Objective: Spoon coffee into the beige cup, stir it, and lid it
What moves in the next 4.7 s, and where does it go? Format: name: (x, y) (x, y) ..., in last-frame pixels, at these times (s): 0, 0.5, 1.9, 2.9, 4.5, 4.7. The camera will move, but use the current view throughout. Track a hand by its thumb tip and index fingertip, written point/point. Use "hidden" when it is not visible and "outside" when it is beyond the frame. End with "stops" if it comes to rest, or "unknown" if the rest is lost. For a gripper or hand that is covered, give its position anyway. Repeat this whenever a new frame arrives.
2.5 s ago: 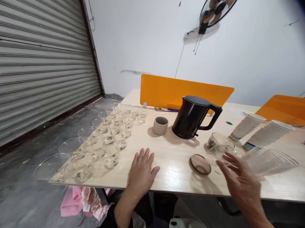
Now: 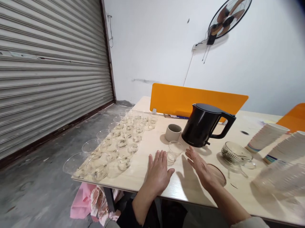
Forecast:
beige ceramic cup: (173, 132) (173, 132) (173, 132) (173, 132) (166, 155) (176, 172)
long gold spoon: hidden hidden (242, 151) (192, 120) hidden (222, 172)
left hand: (172, 168)/(165, 153) (172, 169)/(171, 155) (173, 170)/(171, 158) (168, 155)/(161, 144) (178, 166)/(161, 141) (186, 189)/(170, 157)

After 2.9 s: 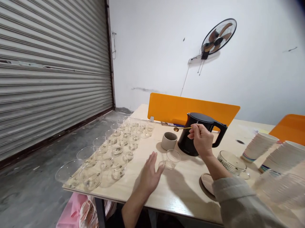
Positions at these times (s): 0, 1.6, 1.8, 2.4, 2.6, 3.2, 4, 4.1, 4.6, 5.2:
beige ceramic cup: (169, 141) (163, 163) (172, 182) (176, 183) stops
long gold spoon: (186, 128) hidden (211, 180) (187, 183) (188, 177) (198, 162) (186, 152) (182, 157) (229, 153) (235, 168)
left hand: (162, 163)/(157, 152) (171, 174)/(155, 149) (179, 199)/(164, 165) (182, 199)/(170, 168) (183, 200)/(169, 167) (184, 200)/(169, 167) (183, 200)/(169, 167) (183, 200)/(169, 167) (181, 199)/(168, 168) (180, 198)/(168, 168)

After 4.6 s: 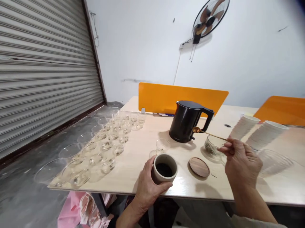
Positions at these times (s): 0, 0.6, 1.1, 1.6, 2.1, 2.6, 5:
beige ceramic cup: (164, 170) (164, 170) (165, 170) (163, 171) (161, 170) (178, 142) (157, 129)
round wooden lid: (199, 167) (199, 167) (195, 167) (163, 172) (159, 170) (181, 137) (159, 124)
long gold spoon: (213, 136) (220, 149) hidden hidden hidden hidden hidden
left hand: (169, 182)/(157, 156) (168, 182)/(157, 156) (171, 184)/(158, 156) (175, 184)/(161, 157) (173, 182)/(160, 157) (151, 165)/(148, 154) (163, 172)/(159, 157)
right hand: (234, 139)/(229, 140) (228, 148)/(226, 149) (191, 167)/(194, 155) (165, 172)/(165, 151) (160, 176)/(158, 155) (179, 138)/(181, 121) unknown

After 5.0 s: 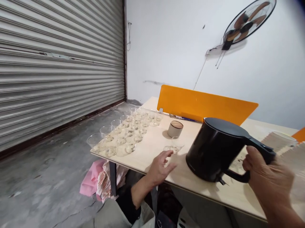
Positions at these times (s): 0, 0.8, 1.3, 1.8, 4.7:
black electric kettle: hidden (223, 172) (220, 169) (218, 168) (203, 125)
left hand: (177, 163)/(175, 151) (218, 182)/(207, 164) (210, 175)/(206, 161) (209, 173)/(204, 160) (162, 152)/(162, 147)

